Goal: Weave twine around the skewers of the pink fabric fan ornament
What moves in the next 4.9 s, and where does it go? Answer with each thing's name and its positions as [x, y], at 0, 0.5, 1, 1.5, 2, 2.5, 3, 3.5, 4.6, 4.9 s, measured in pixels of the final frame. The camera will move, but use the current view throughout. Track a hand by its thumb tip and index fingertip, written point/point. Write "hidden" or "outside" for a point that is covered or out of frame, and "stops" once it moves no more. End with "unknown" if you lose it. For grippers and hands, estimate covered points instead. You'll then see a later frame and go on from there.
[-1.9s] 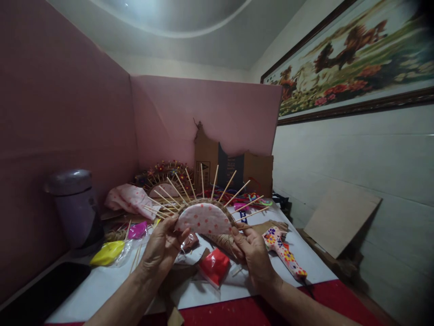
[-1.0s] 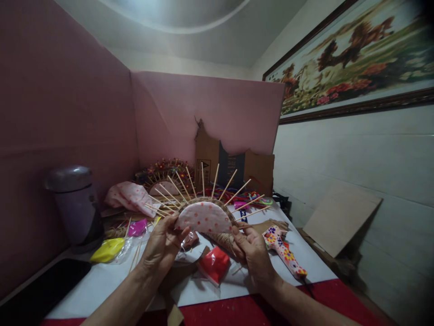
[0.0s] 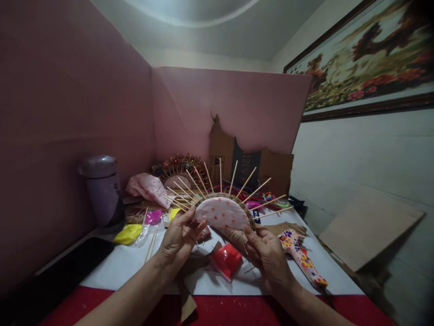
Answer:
pink fabric fan ornament with skewers: [222, 213] [223, 213] [232, 209] [236, 205] [238, 202] [237, 204] [235, 207] stops
jute twine strand: hidden hidden [190, 210] [178, 207] [134, 195] [207, 205] [205, 207] [200, 208] [187, 206] [166, 198]
left hand: [196, 211]/[193, 208] [190, 203]/[192, 206] [179, 201]/[186, 201] [162, 204]/[161, 201] [109, 177]/[105, 175] [211, 212]/[209, 196] [209, 211]/[211, 203] [205, 212]/[200, 209] [187, 206]/[180, 200] [163, 194]/[151, 196]
right hand: [246, 226]/[247, 231] [248, 224]/[253, 237] [255, 219]/[262, 232] [257, 217]/[266, 230] [261, 213]/[265, 224] [259, 217]/[264, 222] [258, 218]/[264, 224] stops

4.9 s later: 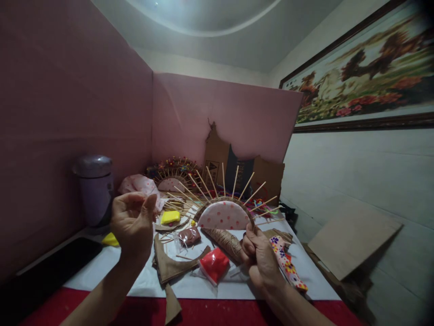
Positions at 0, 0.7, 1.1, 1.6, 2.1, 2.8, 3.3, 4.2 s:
pink fabric fan ornament with skewers: [224, 216] [224, 216] [222, 219] [218, 223] [217, 223] [216, 223] [216, 223] [224, 218]
jute twine strand: [159, 201] [198, 220] [193, 217] [190, 223] [190, 223] [190, 223] [187, 221] [193, 226]
left hand: [156, 197]/[145, 199] [200, 222]/[194, 233] [193, 218]/[196, 217] [191, 221]/[190, 224] [189, 221]/[191, 223] [191, 219]/[191, 222] [189, 216]/[190, 219] [186, 225]/[190, 229]
right hand: [247, 224]/[250, 231] [246, 223]/[251, 233] [244, 227]/[251, 236] [241, 229]/[245, 237] [239, 230]/[245, 241] [239, 230]/[246, 242] [238, 231]/[247, 245] [248, 224]/[252, 237]

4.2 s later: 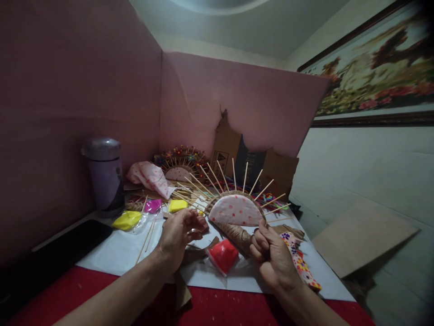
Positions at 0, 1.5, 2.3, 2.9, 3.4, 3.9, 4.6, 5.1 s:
pink fabric fan ornament with skewers: [235, 209] [238, 208] [237, 208] [237, 209] [236, 209] [237, 209] [235, 209] [208, 213]
jute twine strand: [203, 216] [204, 215] [204, 215] [208, 221] [208, 224] [213, 231] [222, 239] [224, 230]
left hand: [196, 214]/[200, 218] [202, 217]/[195, 227] [204, 210]/[198, 227] [213, 227]/[212, 227] [214, 227]/[209, 229] [219, 235]/[216, 238] [228, 242]/[226, 254] [218, 215]/[225, 211]
right hand: [262, 217]/[265, 231] [263, 216]/[269, 232] [262, 216]/[266, 229] [261, 217]/[266, 230] [260, 217]/[268, 232] [262, 216]/[268, 232] [262, 216]/[266, 230] [241, 219]/[237, 228]

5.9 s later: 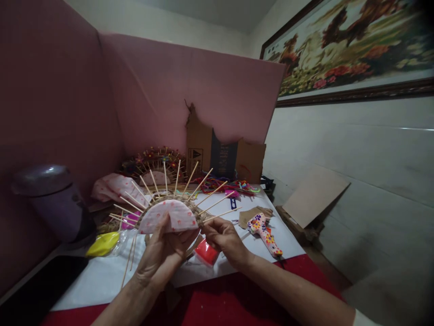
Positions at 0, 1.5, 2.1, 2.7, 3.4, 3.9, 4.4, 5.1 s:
pink fabric fan ornament with skewers: [169, 216] [164, 215] [162, 215] [181, 225] [178, 222] [171, 218] [171, 218] [181, 224]
jute twine strand: [203, 223] [218, 218] [217, 218] [209, 230] [210, 221] [214, 219] stops
left hand: [174, 216]/[177, 215] [179, 217]/[184, 215] [174, 217]/[178, 215] [190, 228]/[195, 224] [190, 228]/[192, 228] [185, 222]/[190, 221] [183, 222]/[188, 219] [191, 228]/[193, 225]
right hand: [203, 225]/[206, 233] [226, 216]/[225, 215] [226, 212]/[225, 214] [206, 226]/[204, 231] [212, 218]/[213, 221] [224, 216]/[223, 218] [225, 217]/[223, 217] [218, 217]/[217, 219]

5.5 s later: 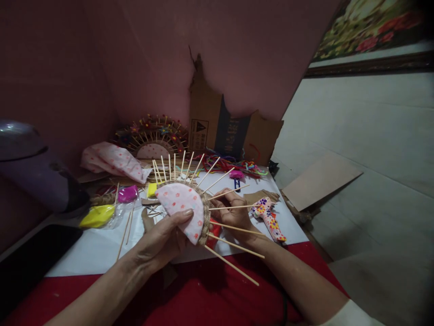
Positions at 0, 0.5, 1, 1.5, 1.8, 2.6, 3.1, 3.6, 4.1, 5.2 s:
pink fabric fan ornament with skewers: [182, 206] [163, 195] [165, 196] [164, 197] [179, 211] [182, 212] [182, 211] [175, 206] [179, 212] [180, 212]
jute twine strand: [213, 201] [215, 199] [221, 196] [218, 194] [210, 203] [211, 205] [211, 204] [211, 205] [209, 205] [211, 199]
left hand: [193, 214]/[198, 209] [177, 200]/[183, 197] [178, 202]/[180, 201] [177, 205]/[183, 204] [187, 218]/[195, 215] [192, 222]/[203, 218] [192, 219]/[203, 221] [191, 219]/[192, 209] [190, 211]/[198, 212] [194, 216]/[197, 213]
right hand: [213, 201]/[213, 204] [232, 199]/[229, 201] [240, 194]/[235, 195] [232, 191]/[231, 193] [215, 203]/[212, 209] [211, 206]/[208, 212] [211, 206]/[208, 212] [210, 205]/[207, 209] [210, 206]/[207, 209] [211, 201]/[209, 205]

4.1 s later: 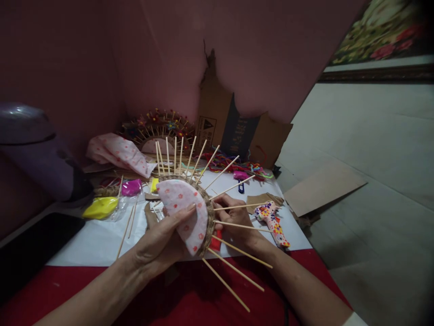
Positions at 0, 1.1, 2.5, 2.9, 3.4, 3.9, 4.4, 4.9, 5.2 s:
pink fabric fan ornament with skewers: [186, 209] [186, 210] [191, 220] [190, 221] [188, 218] [187, 216] [181, 213] [179, 211] [178, 212]
jute twine strand: [214, 204] [216, 198] [217, 203] [215, 207] [214, 206] [215, 203] [229, 194] stops
left hand: [197, 209]/[204, 211] [200, 214]/[204, 211] [202, 226]/[206, 224] [200, 221]/[200, 214] [195, 216]/[194, 206] [196, 215]/[195, 211] [193, 211]/[192, 209] [190, 211]/[191, 208] [189, 210]/[189, 207]
right hand: [215, 205]/[211, 208] [216, 200]/[214, 205] [223, 201]/[220, 206] [216, 210]/[213, 218] [213, 212]/[212, 215] [220, 202]/[218, 206] [244, 192]/[242, 191] [244, 191]/[242, 190] [246, 194]/[249, 191]

